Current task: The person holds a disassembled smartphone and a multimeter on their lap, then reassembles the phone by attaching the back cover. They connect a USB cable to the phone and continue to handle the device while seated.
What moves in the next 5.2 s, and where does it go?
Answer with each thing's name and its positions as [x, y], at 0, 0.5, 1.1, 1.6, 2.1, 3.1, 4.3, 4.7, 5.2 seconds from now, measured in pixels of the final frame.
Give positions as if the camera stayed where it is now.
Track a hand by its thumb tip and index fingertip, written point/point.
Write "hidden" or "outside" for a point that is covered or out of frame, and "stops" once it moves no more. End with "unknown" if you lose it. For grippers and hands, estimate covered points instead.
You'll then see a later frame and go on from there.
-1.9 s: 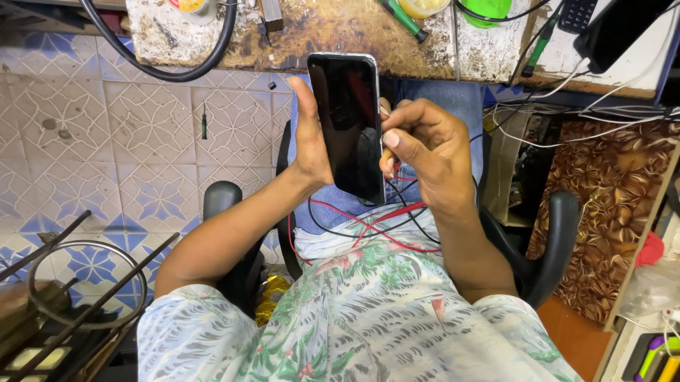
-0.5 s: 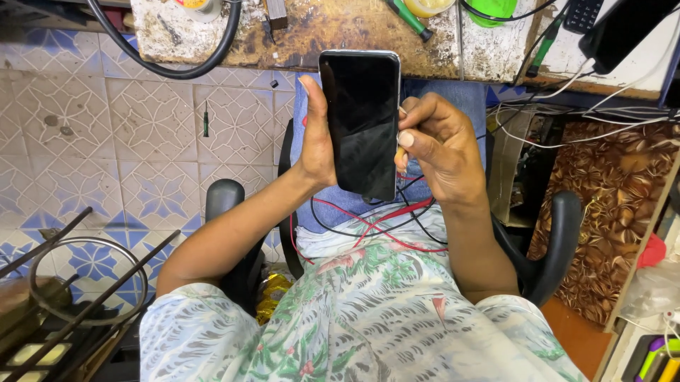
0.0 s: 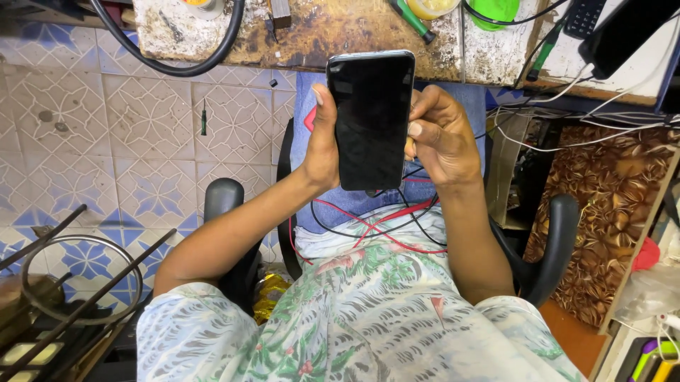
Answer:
black smartphone: [371, 121] [372, 119] [371, 118] [371, 119] [360, 105] [350, 97] [392, 112] [395, 120] [406, 159]
right hand: [408, 127]/[414, 121] [413, 125]/[417, 119] [411, 125]/[417, 117] [410, 124]/[415, 118] [412, 103]/[407, 83] [379, 128]/[372, 124] [406, 135]/[392, 126] [410, 142]/[395, 143] [431, 157]/[417, 153]

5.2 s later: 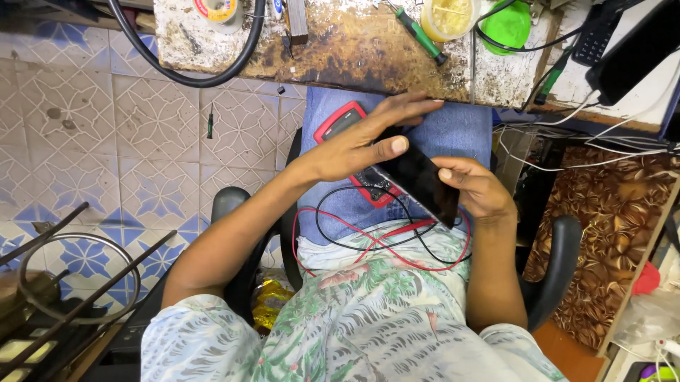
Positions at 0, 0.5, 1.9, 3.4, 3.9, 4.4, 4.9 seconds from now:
black smartphone: [415, 178] [393, 179] [390, 189] stops
left hand: [409, 145]/[438, 104] [387, 154]/[404, 149] [381, 158]/[399, 158] [388, 158]/[395, 158] stops
right hand: [439, 175]/[425, 171] [429, 152]/[413, 144] outside [424, 2]/outside [437, 13]/[436, 12] [423, 21]/[422, 23] outside

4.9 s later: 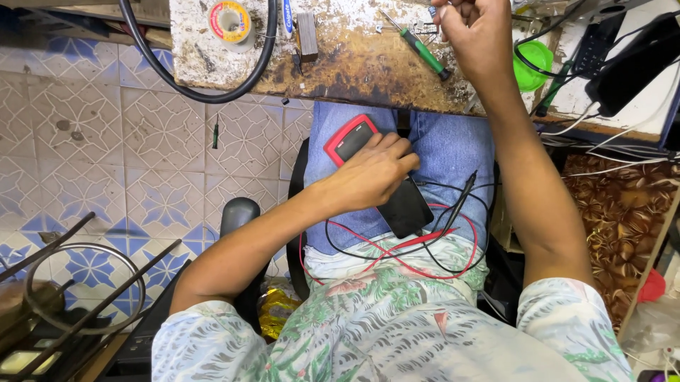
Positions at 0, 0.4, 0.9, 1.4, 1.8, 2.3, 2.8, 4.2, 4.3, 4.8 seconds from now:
small black SIM tray: [425, 29] [425, 29] [424, 26] hidden hidden hidden hidden [378, 100] [379, 103] [386, 106]
left hand: [399, 173]/[408, 171] [399, 172]/[407, 172] [397, 171]/[405, 171] [400, 171]/[408, 170] [404, 169]/[407, 167] [404, 169]/[408, 167] [404, 168]/[409, 166] [380, 109]/[385, 123] stops
right hand: [443, 9]/[435, 5] [444, 10]/[425, 9] [420, 38]/[426, 20] [423, 23]/[426, 18] [418, 24]/[425, 18] [416, 32]/[423, 22] [428, 36]/[426, 34] [384, 93]/[392, 89] [387, 94]/[391, 89] [400, 91]/[391, 89]

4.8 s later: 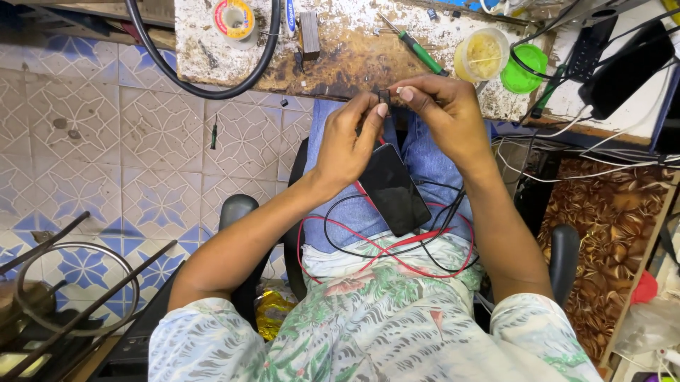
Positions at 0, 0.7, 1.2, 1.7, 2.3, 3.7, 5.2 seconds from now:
small black SIM tray: [384, 99] [387, 105] [391, 108] [389, 108] [390, 109] [395, 104] [398, 107]
white SIM card: [398, 90] [388, 98] [390, 100] [388, 102] hidden [395, 94] [398, 98]
left hand: [381, 106]/[384, 121] [387, 112]/[386, 123] [390, 114]/[387, 124] [387, 113]/[382, 126] [388, 114]/[384, 128] [389, 114]/[392, 132] [391, 118]/[393, 135]
right hand: [397, 86]/[388, 84] [387, 97]/[387, 93] [393, 96]/[391, 96] [397, 97]/[390, 98] [391, 95]/[388, 96] [437, 100]/[436, 85] [410, 106]/[414, 100]

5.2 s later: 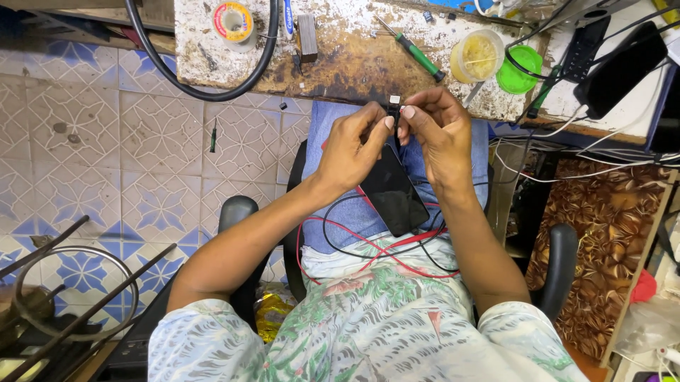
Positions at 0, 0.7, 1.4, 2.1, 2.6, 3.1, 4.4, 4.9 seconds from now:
tiny black memory card: [427, 16] [427, 16] [427, 16] [427, 16] [427, 16] hidden [399, 114] [395, 115]
right hand: [406, 107]/[410, 100] [398, 106]/[405, 89] [406, 105]/[407, 89] [402, 102]/[413, 84] [425, 69]/[424, 63] [426, 14]/[436, 13] [405, 116]/[410, 104] [401, 112]/[405, 105]

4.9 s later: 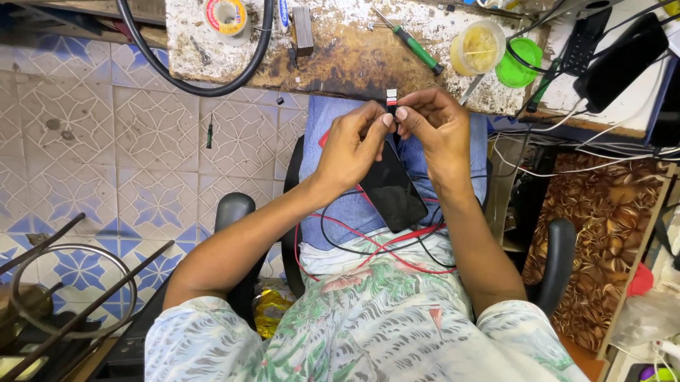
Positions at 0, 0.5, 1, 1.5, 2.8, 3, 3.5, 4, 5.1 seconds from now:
black smartphone: [390, 188] [390, 188] [390, 188] [390, 188] [390, 188] [390, 188] [390, 188] [390, 188] [405, 189]
small black SIM tray: [391, 103] [394, 104] [397, 105] [401, 106] [396, 121] [396, 122] [390, 130] [394, 127] [455, 143]
white SIM card: [391, 92] [394, 94] [396, 95] [400, 96] [392, 114] [393, 115] [387, 123] [390, 120] [451, 140]
red and white SIM card: [391, 101] [394, 102] [396, 104] [401, 105] [396, 121] [396, 122] [390, 130] [394, 127] [456, 144]
left hand: [385, 116]/[393, 131] [388, 117]/[395, 133] [389, 117]/[397, 134] [392, 120]/[399, 135] [386, 114]/[392, 130] [384, 114]/[393, 131] [383, 124]/[390, 124] [382, 119]/[389, 127] [405, 153]/[395, 137]
right hand: [399, 107]/[403, 100] [398, 108]/[402, 102] [399, 110]/[401, 105] [403, 109]/[403, 109] [404, 124]/[402, 116] [402, 126]/[401, 119] [395, 133]/[395, 127] [399, 129]/[398, 124] [464, 146]/[462, 137]

